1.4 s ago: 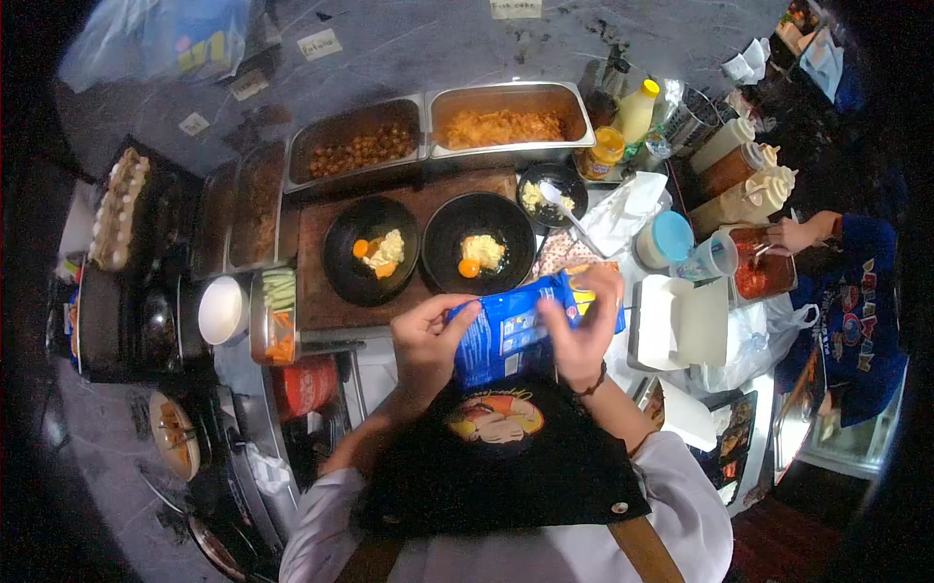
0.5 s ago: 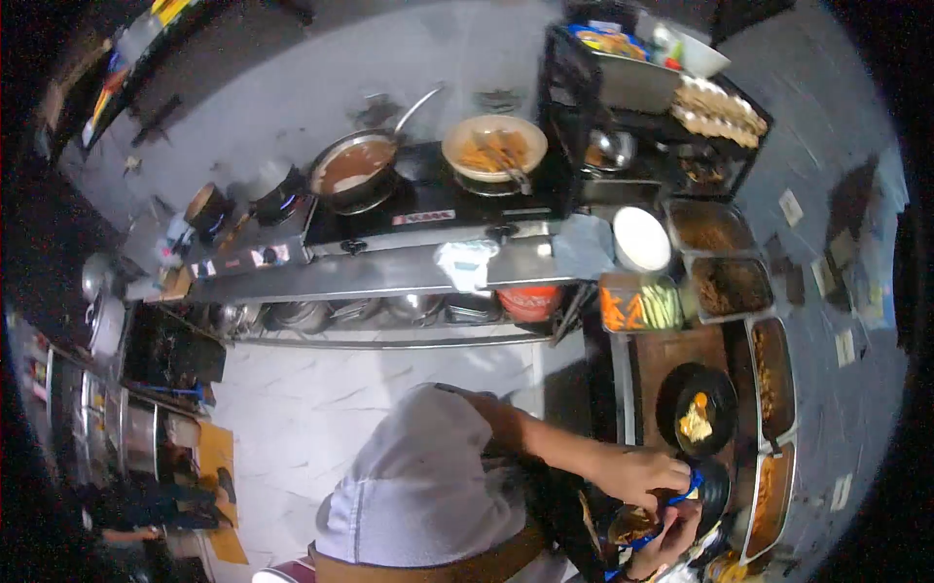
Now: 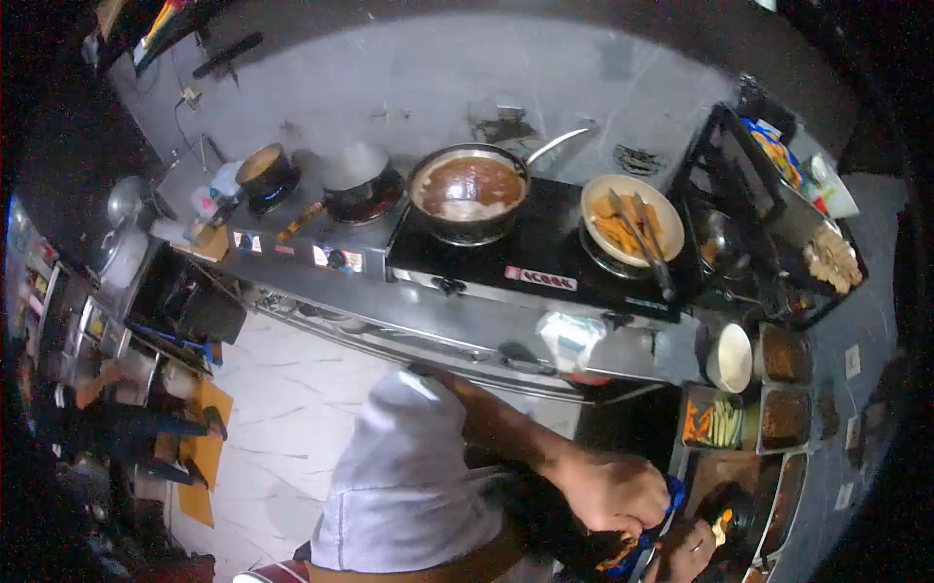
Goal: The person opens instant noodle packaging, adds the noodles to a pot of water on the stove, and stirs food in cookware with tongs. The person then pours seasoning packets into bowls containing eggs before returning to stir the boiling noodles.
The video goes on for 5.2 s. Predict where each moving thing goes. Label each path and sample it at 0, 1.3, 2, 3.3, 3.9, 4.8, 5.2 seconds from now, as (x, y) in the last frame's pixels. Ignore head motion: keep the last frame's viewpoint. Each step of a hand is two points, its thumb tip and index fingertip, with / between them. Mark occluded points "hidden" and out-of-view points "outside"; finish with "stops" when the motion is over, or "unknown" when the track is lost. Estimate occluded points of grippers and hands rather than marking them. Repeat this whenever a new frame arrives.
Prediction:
blue Jin noodle packet: (642, 533) (563, 449) (608, 426) (459, 548) (297, 322) (291, 167) (277, 182)
yellow instant noodle block: hidden hidden (556, 475) hidden (319, 303) (296, 121) (362, 166)
left hand: (636, 538)/(632, 518) (526, 454)/(539, 438) (544, 483)/(539, 476) (466, 492)/(490, 501) (313, 318)/(342, 320) (272, 177)/(293, 175) (260, 192)/(280, 188)
right hand: (668, 542)/(666, 539) (573, 493)/(574, 479) (610, 459)/(623, 447) (466, 576)/(487, 571) (286, 316)/(309, 303) (303, 107)/(314, 102) (367, 145)/(383, 144)

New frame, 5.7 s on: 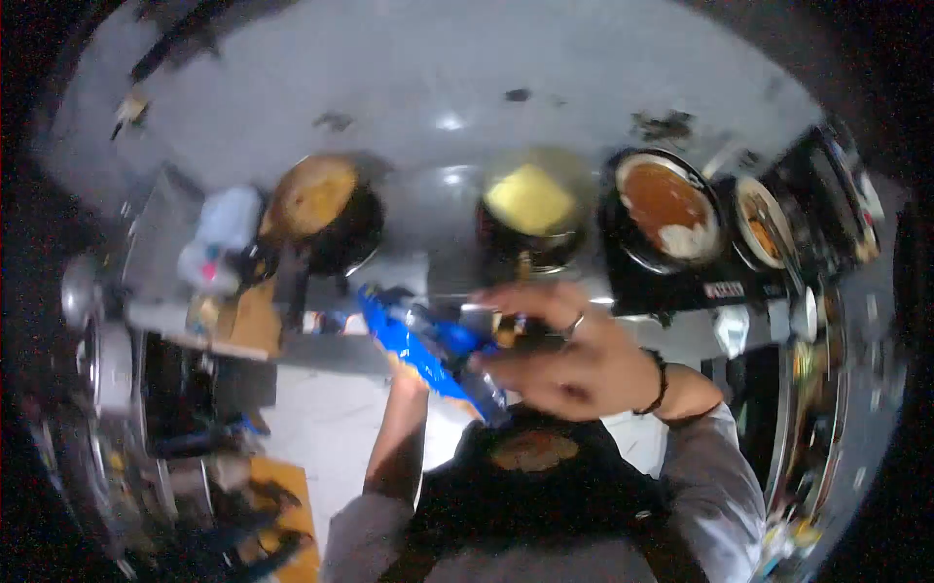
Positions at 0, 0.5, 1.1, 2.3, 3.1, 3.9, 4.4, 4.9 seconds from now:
blue Jin noodle packet: (430, 354) (725, 403) (793, 434) (811, 396) stops
blue Jin noodle packet: (768, 536) (768, 536) (768, 536) (781, 545) outside hidden outside outside
left hand: (380, 311)/(406, 295) (625, 351)/(629, 328) (781, 429)/(779, 424) (800, 507)/(793, 508) outside outside (753, 580)/(755, 582) (754, 566)/(756, 575)
right hand: (526, 382)/(496, 368) (734, 452)/(742, 425) (772, 525)/(770, 524) (770, 550)/(765, 549) outside unknown

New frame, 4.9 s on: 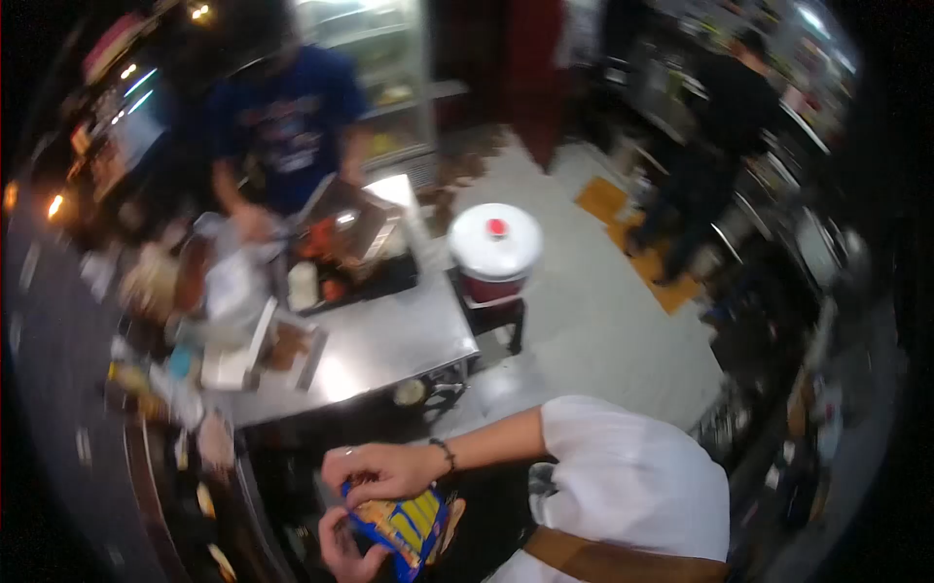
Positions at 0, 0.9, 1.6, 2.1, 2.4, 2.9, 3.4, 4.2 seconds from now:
blue Jin noodle packet: (398, 526) outside hidden hidden hidden hidden hidden hidden
yellow instant noodle block: hidden hidden hidden (810, 508) (816, 503) (796, 539) (792, 551) hidden
left hand: (383, 537)/(350, 514) (629, 544)/(614, 561) (797, 513)/(798, 521) (821, 483)/(823, 486) (816, 488)/(821, 487) (797, 522)/(806, 516) (793, 522)/(799, 523) (791, 515)/(765, 547)
right hand: (359, 503)/(350, 493) (587, 546)/(582, 548) (763, 533)/(765, 539) (794, 525)/(801, 517) (811, 522)/(808, 527) (783, 560)/(787, 558) (797, 551)/(794, 552) unknown

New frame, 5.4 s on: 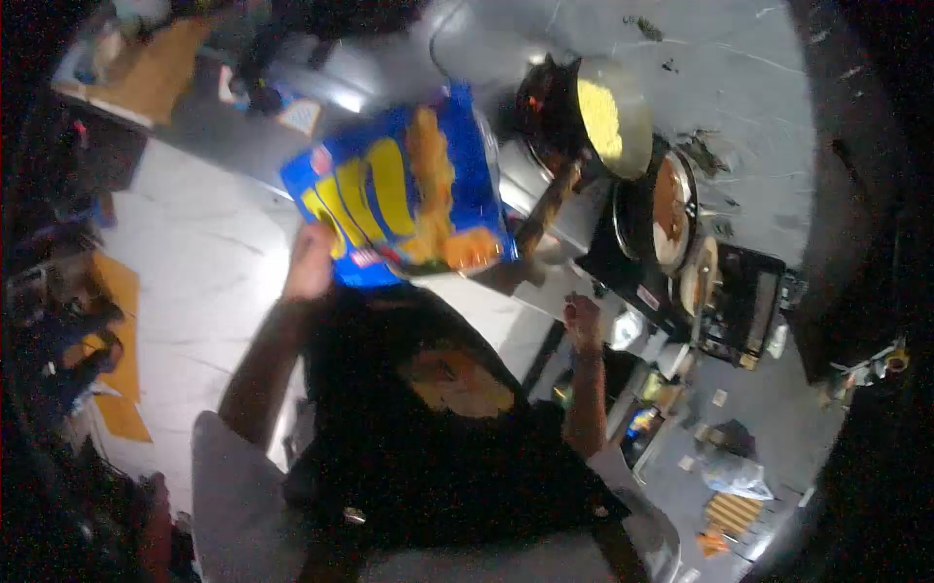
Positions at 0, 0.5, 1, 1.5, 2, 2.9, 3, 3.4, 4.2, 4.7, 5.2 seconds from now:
blue Jin noodle packet: (401, 192) (566, 165) (633, 90) (642, 80) (622, 72) (611, 69) (616, 67) (618, 73) (561, 48) (684, 224) (622, 430)
yellow instant noodle block: hidden hidden hidden hidden (684, 62) (714, 84) (718, 86) (716, 85) (714, 98) (615, 118) (615, 118)
left hand: (317, 222)/(349, 198) (506, 152)/(516, 133) (570, 48)/(580, 57) (592, 45)/(596, 51) (581, 34)/(583, 39) (558, 42)/(563, 48) (567, 44)/(571, 49) (576, 43)/(583, 49) (509, 30)/(519, 36) (682, 244)/(661, 220) (613, 424)/(609, 417)
right hand: (584, 296)/(576, 295) (640, 205)/(649, 169) (719, 128)/(716, 105) (721, 114)/(716, 95) (715, 104)/(710, 96) (756, 109)/(748, 97) (753, 108)/(747, 97) (762, 108)/(758, 98) (756, 122)/(751, 126) (738, 333)/(747, 295) (624, 451)/(627, 454)

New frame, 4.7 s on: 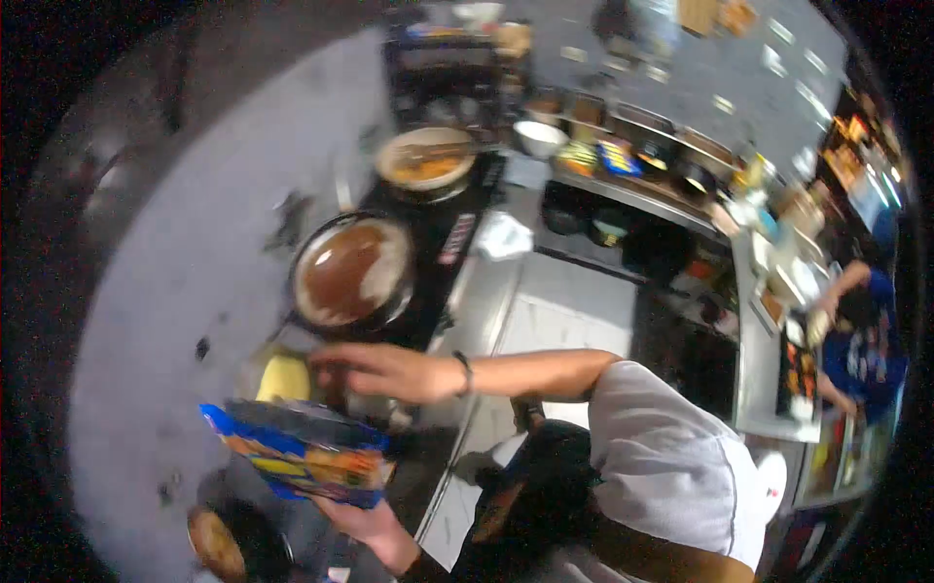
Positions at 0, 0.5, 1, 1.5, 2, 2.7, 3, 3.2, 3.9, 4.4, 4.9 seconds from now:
blue Jin noodle packet: (304, 452) (613, 250) (614, 152) stops
metal tongs: (442, 150) (442, 150) (442, 150) (442, 150) (454, 143) (477, 131) (320, 355) (224, 518) (199, 553) (208, 571) (199, 561)
left hand: (312, 480)/(316, 448) (606, 268)/(601, 266) (620, 159)/(614, 162) (626, 154)/(620, 168) (610, 180)/(608, 188) (656, 442)/(653, 451) (597, 505)/(600, 512) (551, 531)/(551, 535) outside outside outside
right hand: (353, 393)/(323, 357) (640, 246)/(648, 226) (688, 242)/(694, 233) (655, 172)/(655, 165) (605, 152)/(600, 145) (494, 140)/(490, 127) (409, 329)/(382, 296) (269, 494)/(255, 469) (186, 543)/(174, 528) (202, 566)/(186, 554) (201, 568)/(184, 550)

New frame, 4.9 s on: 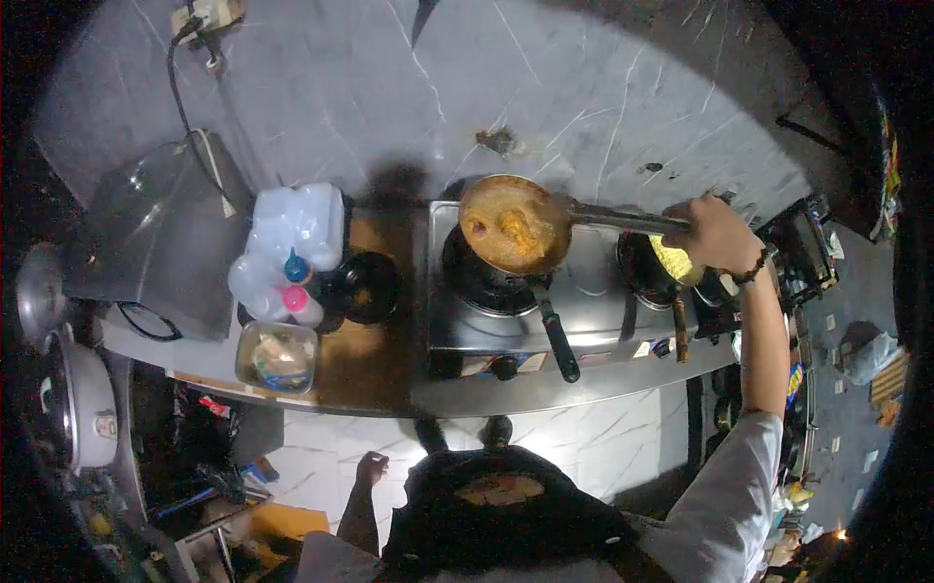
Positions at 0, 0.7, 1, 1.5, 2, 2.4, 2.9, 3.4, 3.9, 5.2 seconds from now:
metal tongs: (620, 219) (591, 212) (616, 229) (591, 250) (614, 240) (636, 234) (575, 251) (584, 246) (605, 244) (603, 240)
left hand: (391, 456)/(386, 457) (416, 480)/(410, 482) (420, 479)/(413, 482) (578, 338)/(583, 333) (578, 354)/(576, 357) (550, 381)/(561, 381) (516, 397)/(525, 397) (562, 355)/(564, 355) stops
right hand: (675, 238)/(673, 214) (644, 220)/(644, 200) (673, 242)/(675, 219) (649, 266)/(652, 247) (676, 257)/(676, 238) (700, 268)/(697, 248) (627, 257)/(628, 234) (647, 249)/(644, 230) (676, 254)/(671, 230) (672, 248)/(664, 232)

